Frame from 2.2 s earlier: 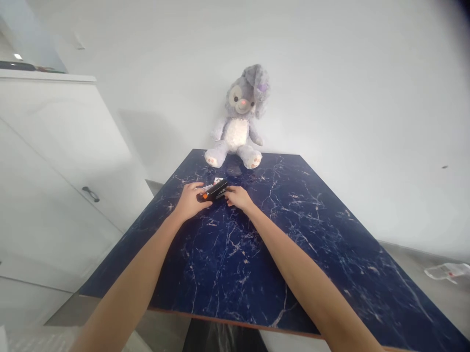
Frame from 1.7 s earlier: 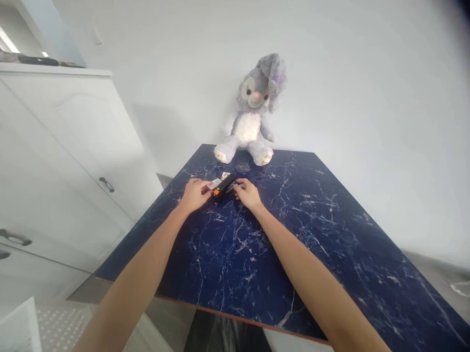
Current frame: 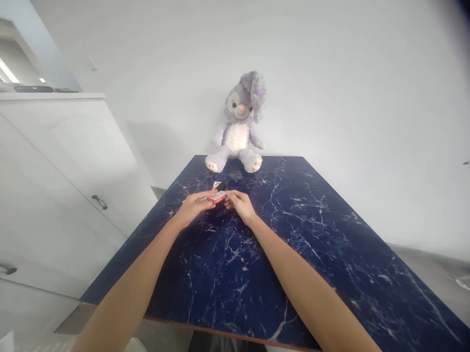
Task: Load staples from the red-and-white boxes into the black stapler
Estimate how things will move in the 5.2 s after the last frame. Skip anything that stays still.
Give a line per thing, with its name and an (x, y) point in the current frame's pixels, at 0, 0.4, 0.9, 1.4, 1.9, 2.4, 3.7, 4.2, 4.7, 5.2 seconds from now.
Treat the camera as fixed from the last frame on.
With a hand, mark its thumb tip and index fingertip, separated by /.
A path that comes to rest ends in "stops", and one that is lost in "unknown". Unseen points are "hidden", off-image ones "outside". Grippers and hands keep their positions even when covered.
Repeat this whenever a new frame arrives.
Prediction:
left hand: (215, 202)/(217, 195) (211, 193)/(209, 190) (204, 190)/(205, 191) (210, 191)/(209, 192) (213, 194)/(211, 194) (207, 192)/(207, 190) (212, 193)/(211, 194) (218, 199)/(214, 191) (221, 200)/(217, 193) (220, 198)/(219, 192)
right hand: (227, 193)/(223, 196) (223, 195)/(223, 194) (229, 192)/(228, 187) (225, 194)/(222, 195) (222, 195)/(221, 195) (231, 189)/(227, 192) (230, 191)/(231, 188) (232, 188)/(229, 190) stops

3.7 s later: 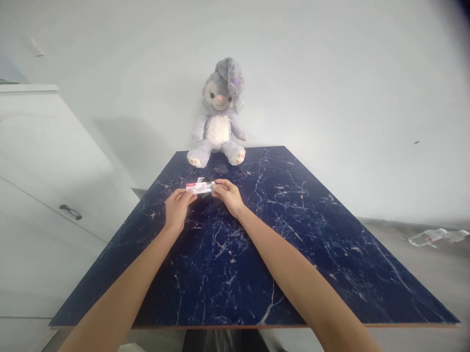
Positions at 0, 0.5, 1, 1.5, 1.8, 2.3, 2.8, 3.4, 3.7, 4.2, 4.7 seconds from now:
black stapler with orange tip: (203, 197) (203, 197) (203, 197) (203, 197) (203, 197) (203, 197) (194, 193) (196, 190) (197, 192) (197, 192) (190, 194)
red-and-white staple box: (198, 188) (202, 190) (204, 190) (206, 190) (209, 192) (173, 185) (175, 190) (177, 194) (177, 197) (181, 196) hidden
left hand: (194, 190)/(193, 191) (201, 195)/(196, 188) (204, 196)/(200, 189) (203, 194)/(201, 188) (207, 199)/(206, 189) (183, 192)/(174, 177) (181, 198)/(188, 189) (186, 199)/(187, 192) (177, 197)/(180, 188) (182, 200)/(187, 189) (182, 198)/(190, 190)
right hand: (212, 186)/(215, 182) (215, 183)/(213, 184) (213, 184)/(211, 185) (213, 186)/(211, 184) (213, 186)/(211, 185) (213, 188)/(212, 186) (205, 203)/(207, 183) (204, 207)/(203, 185) (206, 205)/(204, 186) (204, 208)/(204, 186) (204, 208)/(197, 190)

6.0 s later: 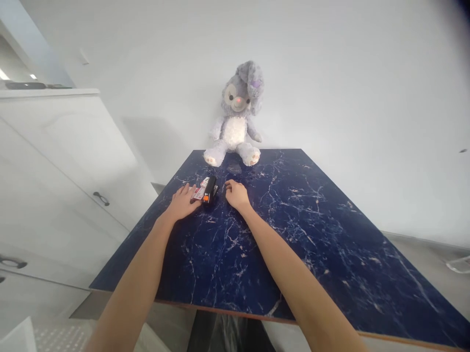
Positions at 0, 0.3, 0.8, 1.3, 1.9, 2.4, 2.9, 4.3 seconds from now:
black stapler with orange tip: (210, 191) (210, 191) (210, 191) (210, 191) (210, 190) (211, 188) (211, 186) (245, 214)
red-and-white staple box: hidden (191, 194) (193, 192) (191, 194) (184, 192) (226, 195) (222, 198) (239, 241)
red-and-white staple box: hidden hidden hidden (183, 191) (207, 194) (233, 197) (228, 202) (257, 252)
red-and-white staple box: (200, 194) (200, 194) (200, 194) (200, 194) (200, 194) hidden hidden (236, 207)
open red-and-white staple box: (206, 182) (206, 182) (206, 182) (206, 182) (206, 182) (208, 179) (209, 177) (257, 203)
left hand: (198, 199)/(194, 185) (176, 181)/(181, 176) (193, 194)/(194, 188) (188, 194)/(188, 189) (188, 196)/(189, 187) (228, 198)/(225, 184) (215, 195)/(217, 184) (229, 210)/(234, 204)
right hand: (230, 191)/(224, 185) (247, 179)/(242, 177) (232, 184)/(230, 184) (231, 189)/(227, 188) (218, 192)/(211, 175) (240, 174)/(237, 171) (230, 190)/(228, 191) (259, 223)/(266, 221)

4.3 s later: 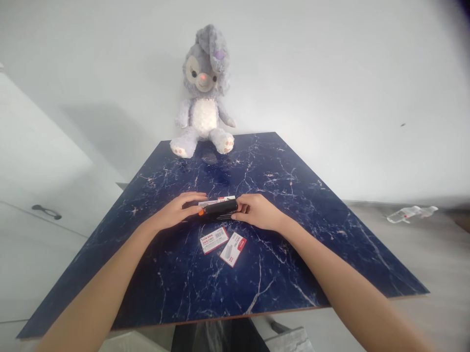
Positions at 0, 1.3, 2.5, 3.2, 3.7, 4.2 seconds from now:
red-and-white staple box: (214, 240) (214, 240) (211, 245) (219, 211) (221, 209) (223, 211)
left hand: (201, 207)/(208, 199) (202, 201)/(204, 199) (197, 198)/(205, 196) (192, 197)/(200, 190) (206, 207)/(211, 197) (215, 210)/(214, 196)
right hand: (234, 217)/(242, 214) (243, 205)/(233, 196) (218, 254)/(205, 246) (224, 223)/(218, 203) (223, 219)/(219, 198) (225, 212)/(228, 200)

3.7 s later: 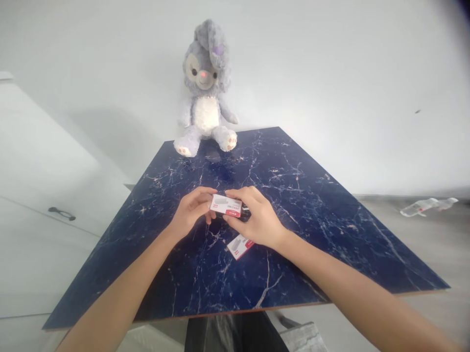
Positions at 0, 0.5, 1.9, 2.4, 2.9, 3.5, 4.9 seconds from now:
red-and-white staple box: (226, 205) (229, 207) (217, 197) (213, 196) (214, 196) (217, 191) (202, 238)
left hand: (212, 204)/(216, 193) (221, 206)/(219, 193) (206, 194)/(207, 190) (203, 193)/(205, 189) (205, 194)/(204, 190) (205, 194)/(205, 189) (203, 201)/(198, 210)
right hand: (230, 215)/(225, 194) (230, 208)/(233, 196) (235, 206)/(230, 199) (235, 205)/(231, 200) (244, 191)/(242, 189) (252, 182)/(246, 181) (255, 196)/(256, 193)

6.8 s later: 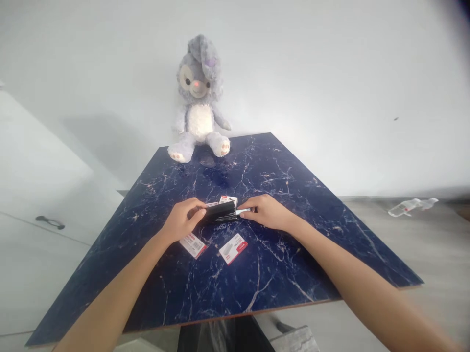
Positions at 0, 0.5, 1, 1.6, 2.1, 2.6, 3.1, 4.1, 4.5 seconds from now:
black stapler with orange tip: (219, 212) (219, 211) (219, 211) (216, 211) (217, 211) (230, 211) (231, 212) stops
red-and-white staple box: (211, 204) (211, 204) (211, 204) (211, 204) (211, 204) (208, 208) (221, 219) (219, 228) (221, 224)
left hand: (205, 210)/(207, 211) (205, 210)/(207, 210) (205, 210)/(207, 210) (207, 223)/(209, 210) (210, 224)/(210, 197) (209, 213)/(213, 200) (219, 234)/(226, 213) (223, 240)/(227, 218) (227, 239)/(227, 200)
right hand: (242, 214)/(238, 212) (245, 201)/(242, 203) (242, 208)/(239, 206) (247, 209)/(245, 200) (241, 223)/(234, 196) (235, 212)/(237, 186) (235, 218)/(233, 190) (236, 220)/(230, 191) (235, 220)/(229, 192)

